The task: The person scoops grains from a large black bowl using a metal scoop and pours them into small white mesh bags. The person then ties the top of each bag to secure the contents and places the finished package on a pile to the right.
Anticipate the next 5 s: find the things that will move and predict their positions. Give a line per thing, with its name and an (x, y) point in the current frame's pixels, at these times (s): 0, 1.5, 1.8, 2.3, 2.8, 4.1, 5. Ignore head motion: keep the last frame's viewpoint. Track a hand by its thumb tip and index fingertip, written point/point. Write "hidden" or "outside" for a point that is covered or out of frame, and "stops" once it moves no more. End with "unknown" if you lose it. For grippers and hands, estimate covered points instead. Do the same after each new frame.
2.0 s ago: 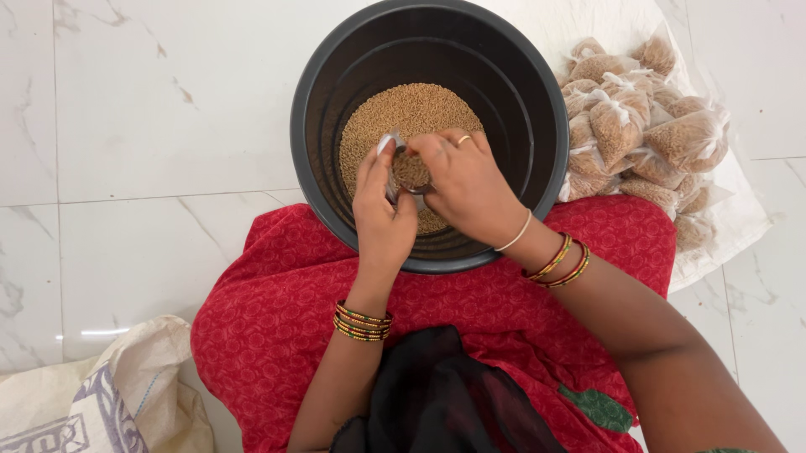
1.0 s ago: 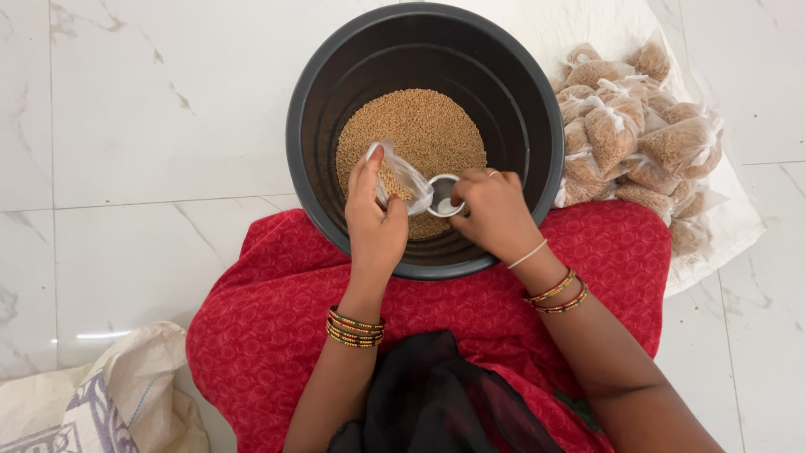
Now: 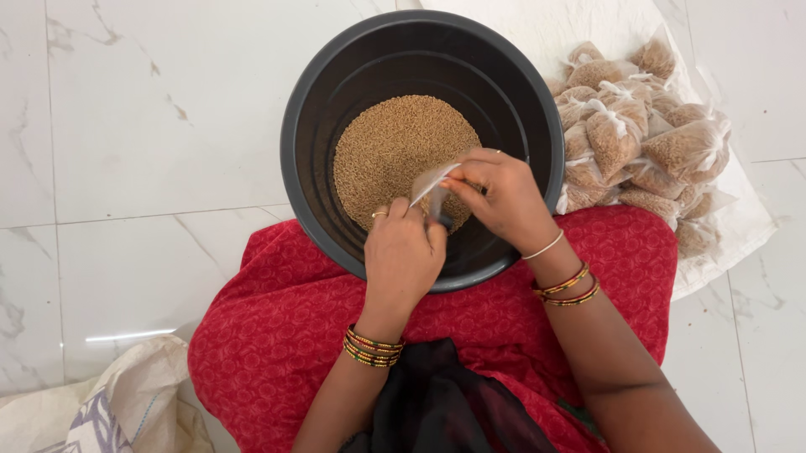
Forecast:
small white mesh bag: (431, 194) (441, 206) (426, 211) (444, 192) (432, 221) (417, 209) (415, 199)
left hand: (432, 222)/(420, 224) (413, 216)/(418, 202) (398, 215)/(402, 203) (443, 230)/(435, 221) (428, 211)/(425, 203) (425, 211)/(415, 187) (432, 212)/(427, 194)
right hand: (447, 185)/(450, 177) (467, 193)/(461, 171) (452, 191)/(449, 187) (471, 173)/(465, 179) (436, 230)/(451, 225) (431, 213)/(431, 200) (447, 205)/(431, 206)

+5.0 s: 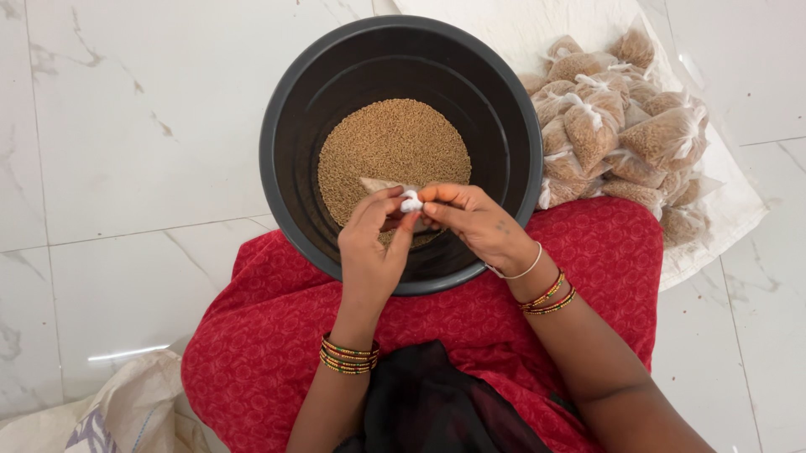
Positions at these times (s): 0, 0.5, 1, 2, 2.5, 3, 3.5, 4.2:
small white mesh bag: (395, 201) (403, 205) (404, 195) (629, 122) (637, 120) stops
large black bowl of grains: (401, 155) (401, 155) (401, 155) (401, 155) (401, 155) (390, 141) (394, 142) (392, 125)
left hand: (412, 213)/(406, 196) (405, 212)/(398, 212) (381, 202)/(375, 207) (404, 208)/(399, 207) (362, 208)/(365, 205) (306, 239)/(299, 225) (355, 216)/(351, 198) (418, 231)/(413, 206)
right hand: (427, 206)/(412, 207) (418, 213)/(414, 213) (435, 191)/(432, 190) (660, 120)/(660, 118) (531, 215)/(533, 203) (491, 245)/(479, 229) (485, 243)/(475, 226) (458, 242)/(453, 224)

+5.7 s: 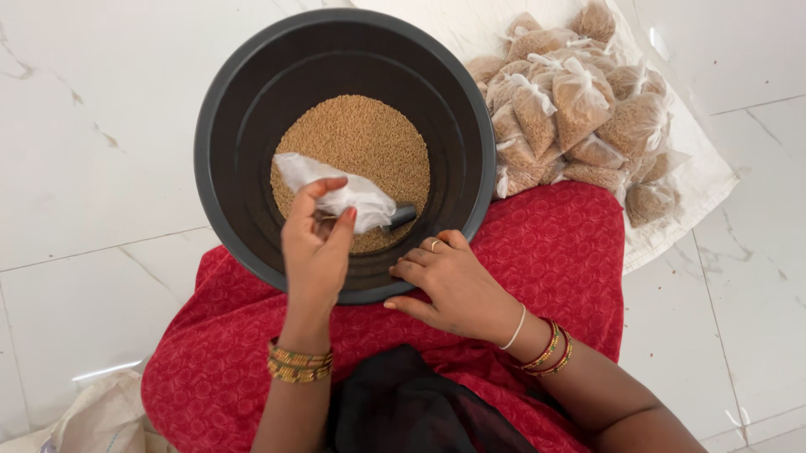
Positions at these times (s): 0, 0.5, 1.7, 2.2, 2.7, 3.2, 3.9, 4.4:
small white mesh bag: (338, 193) (345, 194) (358, 183) (369, 177) (370, 173) (344, 186) (326, 187) (316, 180)
left hand: (356, 212)/(342, 179) (368, 208)/(310, 157) (355, 207)/(327, 235) (319, 193)/(307, 217) (320, 196)/(312, 204) (404, 228)/(382, 197) (318, 217)/(323, 205) (302, 210)/(299, 188)
right hand: (390, 309)/(398, 277) (374, 221)/(362, 190) (383, 173)/(387, 161) (442, 144)/(445, 121) (414, 162)/(385, 134) (411, 153)/(368, 150) (408, 174)/(370, 206) (393, 229)/(391, 224)

